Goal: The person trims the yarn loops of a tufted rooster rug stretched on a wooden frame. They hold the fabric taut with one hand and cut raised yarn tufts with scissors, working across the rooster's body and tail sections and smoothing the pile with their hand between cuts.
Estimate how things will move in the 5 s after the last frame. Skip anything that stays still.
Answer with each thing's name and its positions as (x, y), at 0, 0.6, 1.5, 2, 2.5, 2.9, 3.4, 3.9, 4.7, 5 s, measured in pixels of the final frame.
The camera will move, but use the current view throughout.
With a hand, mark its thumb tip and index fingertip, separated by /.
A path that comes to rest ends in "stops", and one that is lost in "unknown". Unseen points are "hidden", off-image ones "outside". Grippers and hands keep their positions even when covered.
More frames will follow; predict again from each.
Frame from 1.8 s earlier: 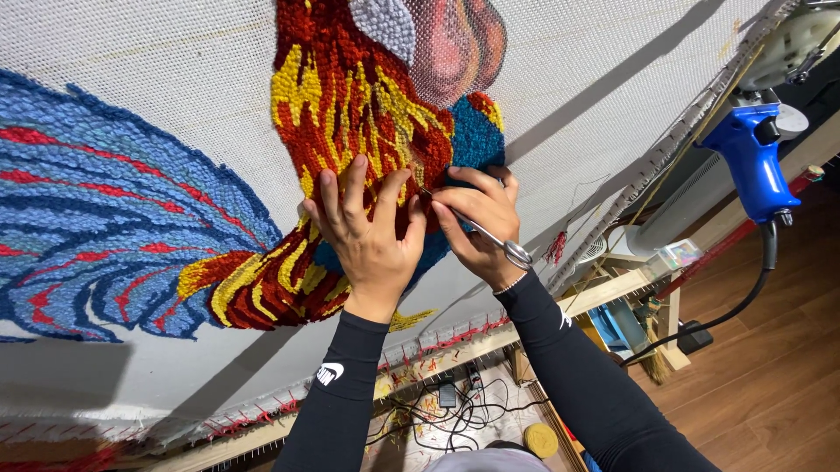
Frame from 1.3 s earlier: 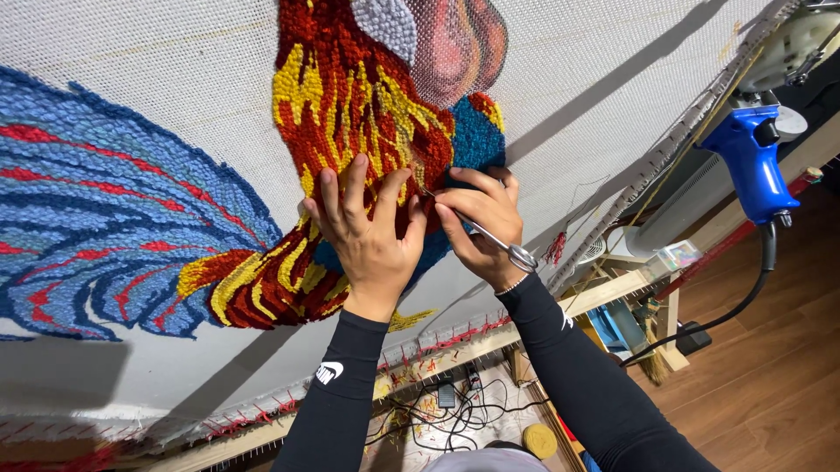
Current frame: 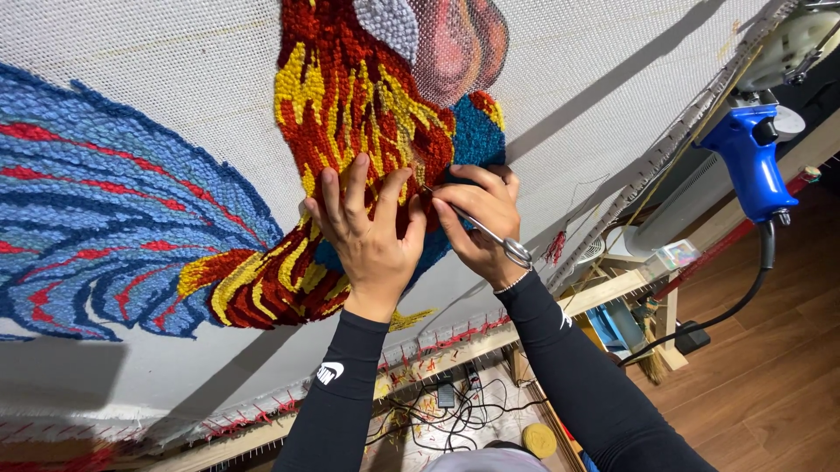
silver metal scissors: (482, 228) (481, 228) (482, 230) (479, 227) (480, 227) (482, 229) (487, 231) (480, 229) (516, 234) (546, 228)
left hand: (416, 202)/(408, 173) (415, 201)/(407, 172) (416, 201)/(407, 172) (416, 201)/(407, 173) (416, 202)/(406, 172) (417, 202)/(407, 172) (419, 192)/(406, 175) (416, 185)/(403, 174) (415, 218)/(397, 185) (421, 230)/(391, 193)
right hand: (435, 202)/(439, 193) (435, 201)/(438, 193) (437, 204)/(439, 198) (434, 201)/(436, 191) (435, 201)/(438, 192) (436, 202)/(439, 193) (440, 203)/(444, 196) (433, 202)/(436, 193) (476, 215)/(481, 203) (501, 203)/(502, 187)

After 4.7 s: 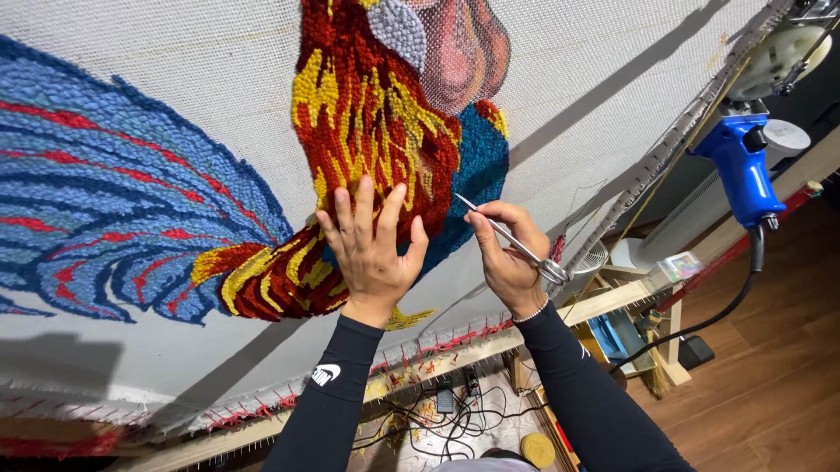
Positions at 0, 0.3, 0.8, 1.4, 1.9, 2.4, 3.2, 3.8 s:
silver metal scissors: (513, 240) (541, 235) (549, 230) (483, 248) (442, 254) (431, 251) (382, 257) (375, 251)
left hand: (417, 220)/(401, 189) (422, 233)/(395, 196) (452, 273)/(436, 235) (421, 285)/(414, 277) (345, 290)/(320, 274) (311, 281)/(258, 258) (327, 243)/(294, 212) (328, 244)/(299, 213)
right hand: (475, 220)/(480, 208) (499, 209)/(500, 194) (508, 230)/(496, 221) (445, 275)/(433, 255) (402, 262)/(397, 248) (389, 248)/(389, 238) (347, 240)/(341, 230) (342, 234)/(337, 224)

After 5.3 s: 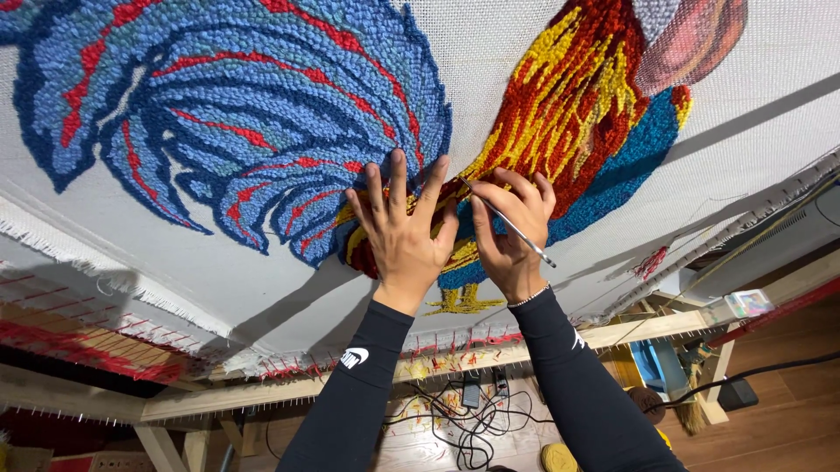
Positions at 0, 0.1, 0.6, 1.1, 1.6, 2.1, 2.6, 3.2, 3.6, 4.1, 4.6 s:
silver metal scissors: (511, 226) (510, 225) (510, 225) (509, 225) (562, 254) (579, 265) (544, 305) (557, 302) (554, 283) (528, 290) (516, 288)
left hand: (452, 207)/(446, 162) (452, 207)/(445, 163) (450, 206)/(445, 164) (450, 208)/(444, 164) (457, 219)/(447, 171) (401, 244)/(355, 207) (436, 279)/(422, 244) (463, 282)/(470, 241) (464, 283)/(468, 246) (477, 251)/(473, 225) (469, 254)/(467, 221)
right hand: (475, 198)/(474, 187) (476, 198)/(474, 188) (475, 196)/(474, 187) (474, 198)/(474, 188) (525, 226)/(528, 215) (544, 241)/(547, 232) (512, 285)/(513, 278) (526, 283)/(528, 274) (524, 263)/(523, 256) (501, 270)/(500, 263) (491, 267)/(491, 260)

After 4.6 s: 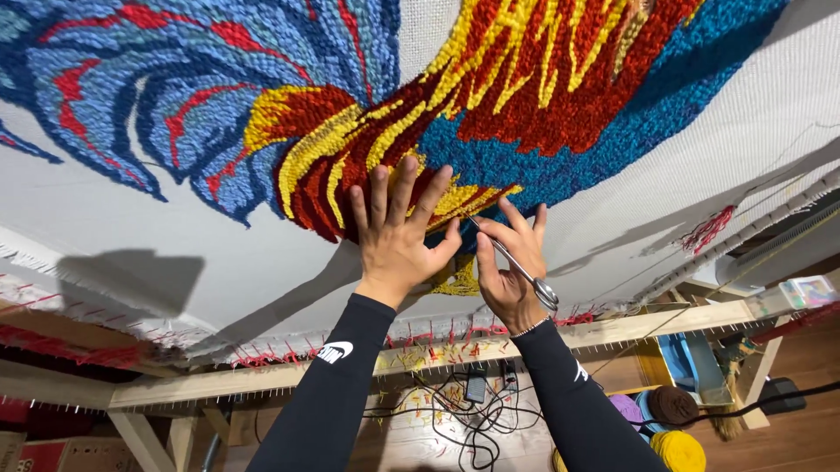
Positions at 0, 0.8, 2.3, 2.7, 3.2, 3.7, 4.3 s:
right hand: (482, 235)/(482, 225) (473, 230)/(474, 222) (472, 228)/(471, 220) (470, 226)/(468, 218) (473, 227)/(472, 220) (468, 221)/(465, 215) (467, 221)/(466, 215)

